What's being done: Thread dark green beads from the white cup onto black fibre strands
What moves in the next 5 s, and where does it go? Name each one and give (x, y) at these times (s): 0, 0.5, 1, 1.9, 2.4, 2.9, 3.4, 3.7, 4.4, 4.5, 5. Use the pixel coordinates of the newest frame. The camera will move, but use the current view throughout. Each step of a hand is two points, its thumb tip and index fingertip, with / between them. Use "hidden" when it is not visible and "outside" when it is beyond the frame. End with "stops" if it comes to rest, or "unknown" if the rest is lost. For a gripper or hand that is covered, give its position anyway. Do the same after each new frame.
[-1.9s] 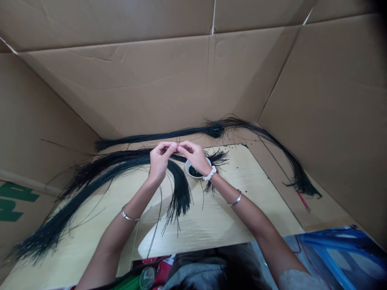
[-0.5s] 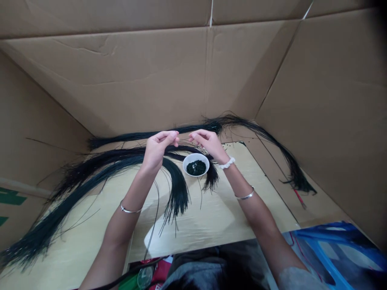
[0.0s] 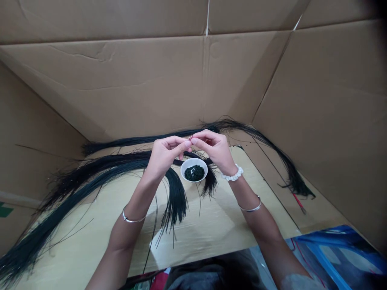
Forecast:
thin black fibre strands: (189, 141) (182, 140) (180, 140) (181, 143) (186, 144) stops
left hand: (192, 142)/(192, 145) (183, 141)/(182, 142) (181, 140)/(180, 143) (183, 144)/(182, 147) (188, 147)/(185, 150) (189, 148)/(185, 150) (189, 148)/(186, 151) (189, 148)/(185, 151) (188, 151)/(184, 155) (188, 150)/(183, 154) (187, 148)/(181, 153)
right hand: (191, 140)/(190, 140) (190, 169)/(190, 170) (185, 171)/(188, 171) (190, 167)/(189, 168) (194, 140)/(192, 139) (193, 141)/(191, 139) (193, 141)/(191, 140) (193, 143)/(191, 141) (191, 144)/(190, 142) stops

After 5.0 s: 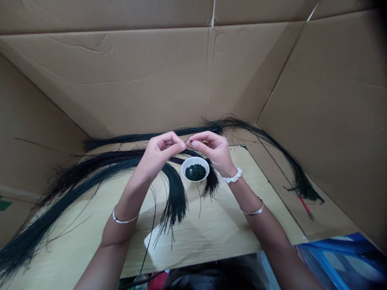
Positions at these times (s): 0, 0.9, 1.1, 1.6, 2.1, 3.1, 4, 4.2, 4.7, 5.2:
left hand: (188, 145)/(182, 151) (190, 150)/(183, 155) (189, 151)/(183, 156) (189, 152)/(184, 157) (189, 153)/(185, 158) (191, 151)/(184, 156) (187, 149)/(183, 154) (189, 148)/(185, 150) (183, 147)/(183, 145) (188, 143)/(185, 144)

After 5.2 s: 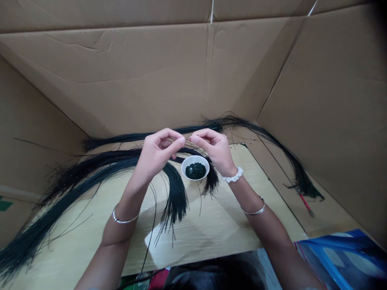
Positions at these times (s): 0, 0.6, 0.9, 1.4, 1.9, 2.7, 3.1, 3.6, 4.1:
right hand: (191, 138)/(191, 140) (195, 168)/(193, 168) (193, 167)/(194, 171) (196, 137)/(194, 133) (199, 137)/(198, 134) stops

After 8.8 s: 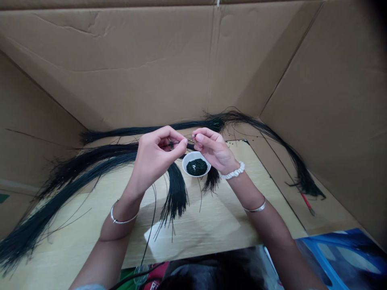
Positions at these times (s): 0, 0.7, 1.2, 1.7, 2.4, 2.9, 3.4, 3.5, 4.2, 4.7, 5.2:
thin black fibre strands: (187, 140) (187, 140) (187, 141) (187, 138) (190, 135) (179, 123) (180, 126) (181, 128) (187, 136) stops
left hand: (187, 143)/(184, 146) (187, 144)/(184, 147) (188, 144)/(185, 146) (188, 141)/(185, 144) (188, 140)/(186, 139) (179, 125)/(178, 130) (181, 127)/(179, 132) (182, 129)/(180, 132) (187, 138)/(184, 141) stops
right hand: (196, 136)/(195, 133) (196, 137)/(195, 133) (193, 138)/(192, 135) (190, 138)/(189, 138) (196, 133)/(196, 135) (195, 158)/(195, 159) (195, 158)/(193, 160) (192, 154)/(191, 156) (200, 131)/(198, 128) stops

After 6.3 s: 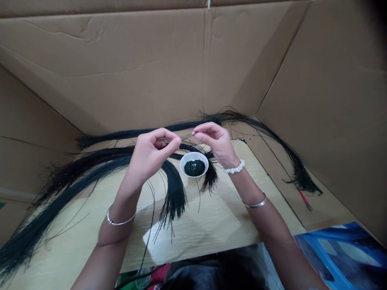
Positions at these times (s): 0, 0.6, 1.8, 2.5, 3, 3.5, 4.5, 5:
dark green bead: (195, 133) (196, 136) (194, 137) (193, 137) (191, 142) (188, 140) hidden hidden
right hand: (194, 135)/(195, 131) (194, 139)/(196, 135) (194, 136)/(194, 140) (193, 137)/(193, 140) (191, 141)/(191, 143) (188, 142)/(188, 141) (195, 131)/(192, 138) (193, 162)/(192, 163)

